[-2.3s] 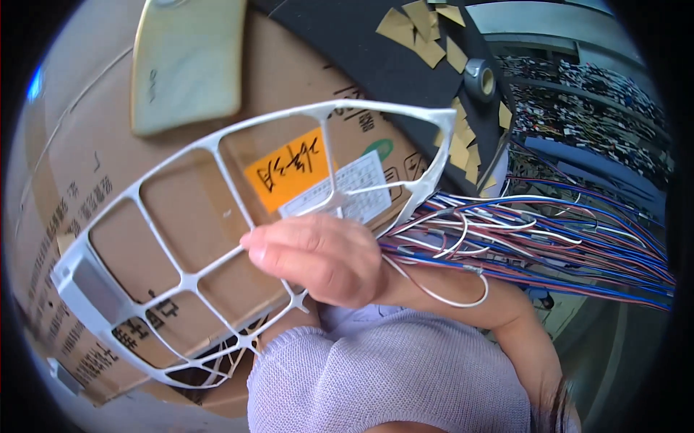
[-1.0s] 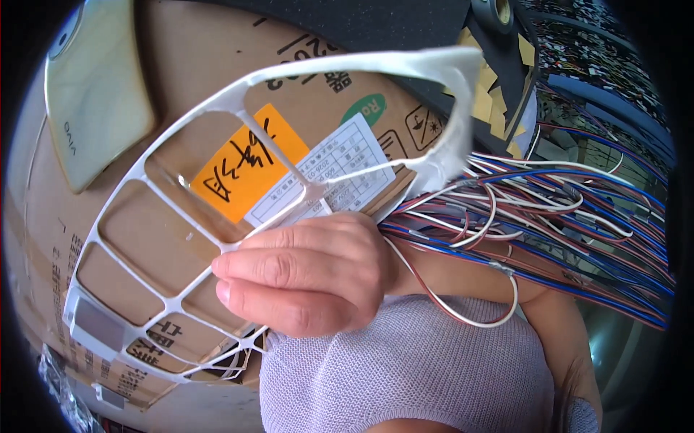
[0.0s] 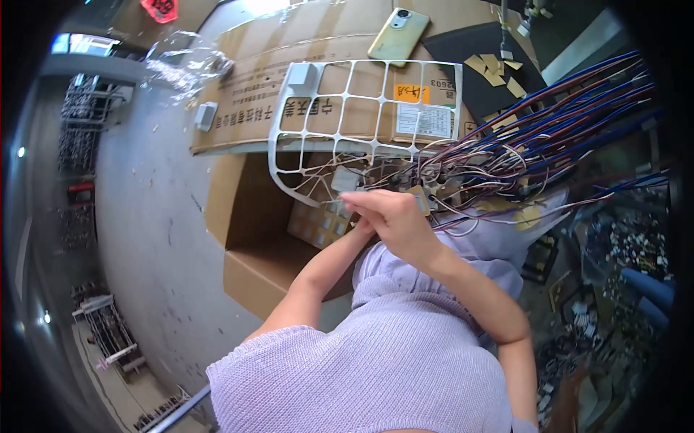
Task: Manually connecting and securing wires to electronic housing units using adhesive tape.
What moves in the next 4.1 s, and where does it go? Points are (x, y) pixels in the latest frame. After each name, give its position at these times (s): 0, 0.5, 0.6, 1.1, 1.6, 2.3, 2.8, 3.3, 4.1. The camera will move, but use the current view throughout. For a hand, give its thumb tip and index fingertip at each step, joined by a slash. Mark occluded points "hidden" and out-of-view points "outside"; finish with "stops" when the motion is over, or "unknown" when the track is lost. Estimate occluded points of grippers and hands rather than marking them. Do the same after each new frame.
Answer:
white square housing with yellow adhesive rim: hidden hidden (349, 271) (379, 232) (472, 224) (478, 210) (477, 213) (469, 208) (488, 238)
red and white cable with black connectors: hidden hidden (348, 269) (443, 242) (504, 238) (499, 229) (497, 232) (495, 230) hidden
left hand: (397, 227)/(406, 218) (379, 284)/(373, 256) (368, 279)/(363, 258) (377, 233)/(396, 210) (477, 222)/(465, 196) (484, 213)/(480, 197) (481, 211)/(480, 201) (476, 214)/(474, 197) (484, 250)/(485, 242)
right hand: (366, 213)/(347, 198) (420, 235)/(404, 222) (430, 228)/(414, 213) (462, 241)/(457, 234) (505, 244)/(506, 232) (499, 236)/(517, 223) (499, 237)/(503, 228) (501, 238)/(505, 226) (469, 273)/(500, 225)

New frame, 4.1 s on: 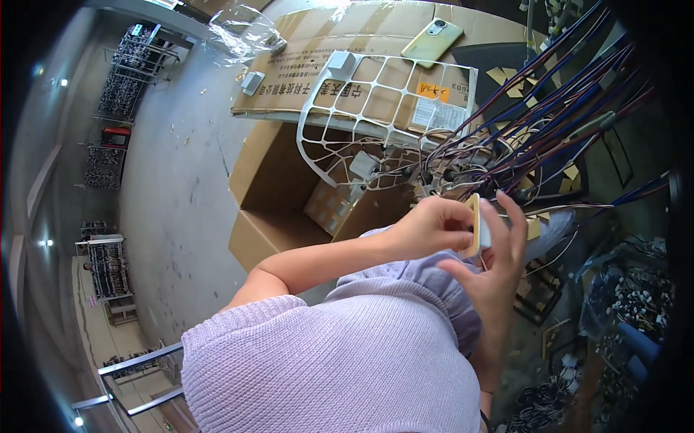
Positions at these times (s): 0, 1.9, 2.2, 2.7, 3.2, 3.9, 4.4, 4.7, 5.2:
red and white cable with black connectors: hidden (495, 258) (489, 263) (510, 279) (498, 268) (502, 264) (498, 278) (496, 281) (495, 272)
left hand: (473, 239)/(475, 233) (493, 222)/(498, 240) (477, 187)/(520, 265) (485, 213)/(516, 264) (484, 244)/(504, 272) (486, 256)/(492, 248) (484, 270)/(488, 264) (482, 273)/(486, 267) (481, 267)/(486, 262)
right hand: (453, 256)/(487, 209) (503, 267)/(506, 265) (495, 270)/(500, 268) (498, 268)/(503, 271) (521, 286)/(526, 283) (536, 225)/(537, 220) (506, 111)/(508, 108) (507, 114)/(514, 114) (507, 115)/(510, 115)

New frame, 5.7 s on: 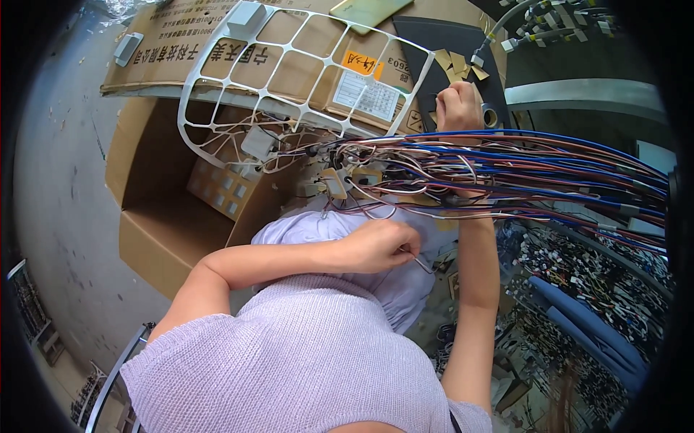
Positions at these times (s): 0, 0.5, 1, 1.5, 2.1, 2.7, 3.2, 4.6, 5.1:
red and white cable with black connectors: (422, 263) (428, 258) (429, 254) (430, 258) (427, 256) (431, 274) (434, 267) (431, 250) (432, 262)
black foam tape piece: hidden hidden hidden hidden (506, 214) (446, 252) (446, 284) (443, 260) (432, 263)
left hand: (408, 259)/(413, 252) (421, 254)/(420, 249) (423, 251)/(424, 247) (422, 254)/(423, 248) (418, 253)/(419, 248) (427, 273)/(432, 268) (427, 262)/(418, 256) (434, 265)/(449, 246) (423, 261)/(428, 253)
right hand: (441, 98)/(444, 97) (450, 96)/(454, 92) (465, 90)/(467, 90) (441, 98)/(451, 89) (508, 220)/(510, 204) (442, 261)/(451, 245) (450, 286)/(466, 261) (430, 274)/(457, 259) (435, 268)/(447, 270)

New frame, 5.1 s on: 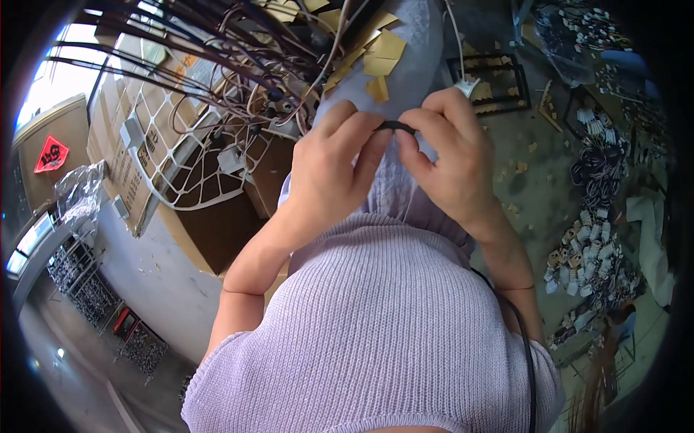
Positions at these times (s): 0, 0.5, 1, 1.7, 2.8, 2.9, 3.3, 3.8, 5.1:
white square housing with yellow adhesive rim: (467, 89) (474, 141) (337, 201) (382, 252) (373, 125) (370, 117) (362, 100) (364, 101) hidden
red and white cable with black connectors: (395, 126) (286, 244) (386, 143) (393, 235) (381, 55) (377, 47) (366, 122) (362, 131) (453, 31)
black foam tape piece: (395, 127) (306, 243) (349, 241) (393, 239) (357, 85) (351, 69) (342, 76) hidden hidden
left hand: (381, 134)/(381, 120) (472, 140)/(484, 122) (355, 213)/(374, 192) (383, 266)/(403, 240) (345, 90)/(371, 82) (337, 78)/(366, 73) (325, 68)/(348, 56) (353, 79)/(361, 59) (231, 123)/(235, 95)
right hand: (410, 129)/(419, 120) (348, 261)/(342, 240) (516, 75)/(507, 75) (411, 229)/(414, 224) (368, 123)/(381, 120) (372, 132)/(388, 125) (382, 164)/(401, 151) (370, 176)/(365, 152) (476, 66)/(461, 49)

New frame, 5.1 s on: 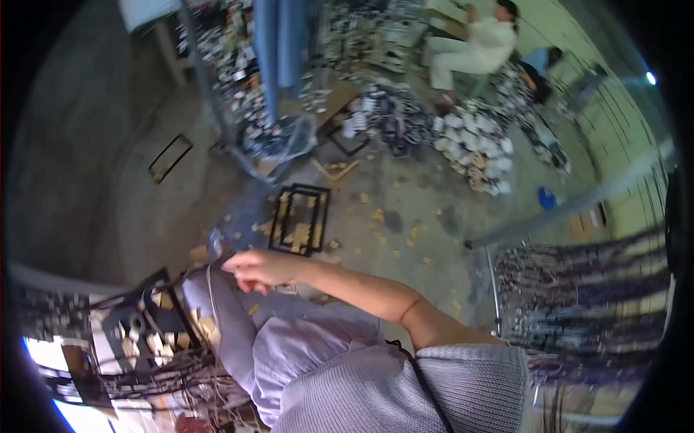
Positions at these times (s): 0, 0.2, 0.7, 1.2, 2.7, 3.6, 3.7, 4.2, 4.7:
red and white cable with black connectors: (213, 279) (205, 297) (252, 254) (244, 335) (282, 305) (251, 386) (251, 389) outside hidden
left hand: (202, 412)/(193, 399) (258, 334)/(243, 309) (202, 360)/(210, 348) (238, 342)/(234, 337) (255, 398)/(247, 389) (258, 392)/(250, 390) (254, 400)/(244, 396) outside outside
right hand: (237, 278)/(228, 277) (219, 290)/(208, 286) (271, 244)/(267, 234) (236, 321)/(230, 306) (245, 365)/(256, 360) (257, 383)/(250, 380) (255, 382)/(251, 381) (235, 429)/(227, 428) outside

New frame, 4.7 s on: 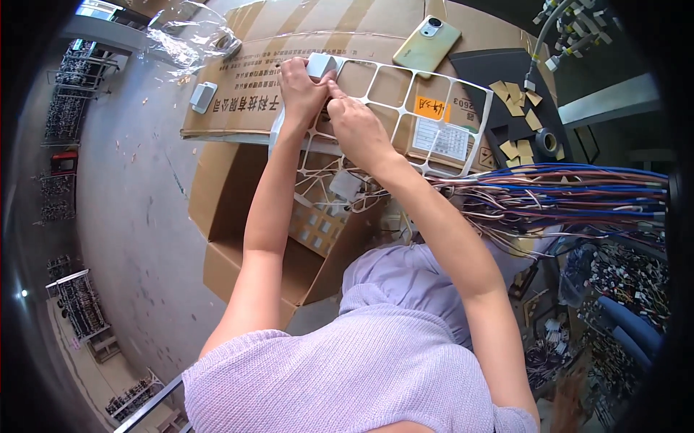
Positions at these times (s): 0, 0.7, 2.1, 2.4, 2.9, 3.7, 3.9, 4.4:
white square housing with yellow adhesive rim: (321, 66) (318, 62) (365, 127) (473, 242) (504, 252) (521, 263) (525, 264) (532, 281)
red and white cable with black connectors: hidden hidden (415, 118) (516, 193) (546, 224) (527, 246) (534, 253) (519, 266)
left hand: (334, 72)/(307, 63) (321, 62)/(318, 65) (369, 149)/(350, 74) (439, 240)/(447, 161) (467, 231)/(461, 166) (463, 238)/(481, 213) (464, 241)/(482, 224) (464, 255)/(484, 243)
right hand: (339, 114)/(337, 105) (335, 114)/(335, 105) (429, 129)/(427, 118) (488, 213)/(494, 194) (539, 253)/(526, 243) (529, 260)/(524, 240) (535, 262)/(547, 235) (518, 272)/(548, 241)

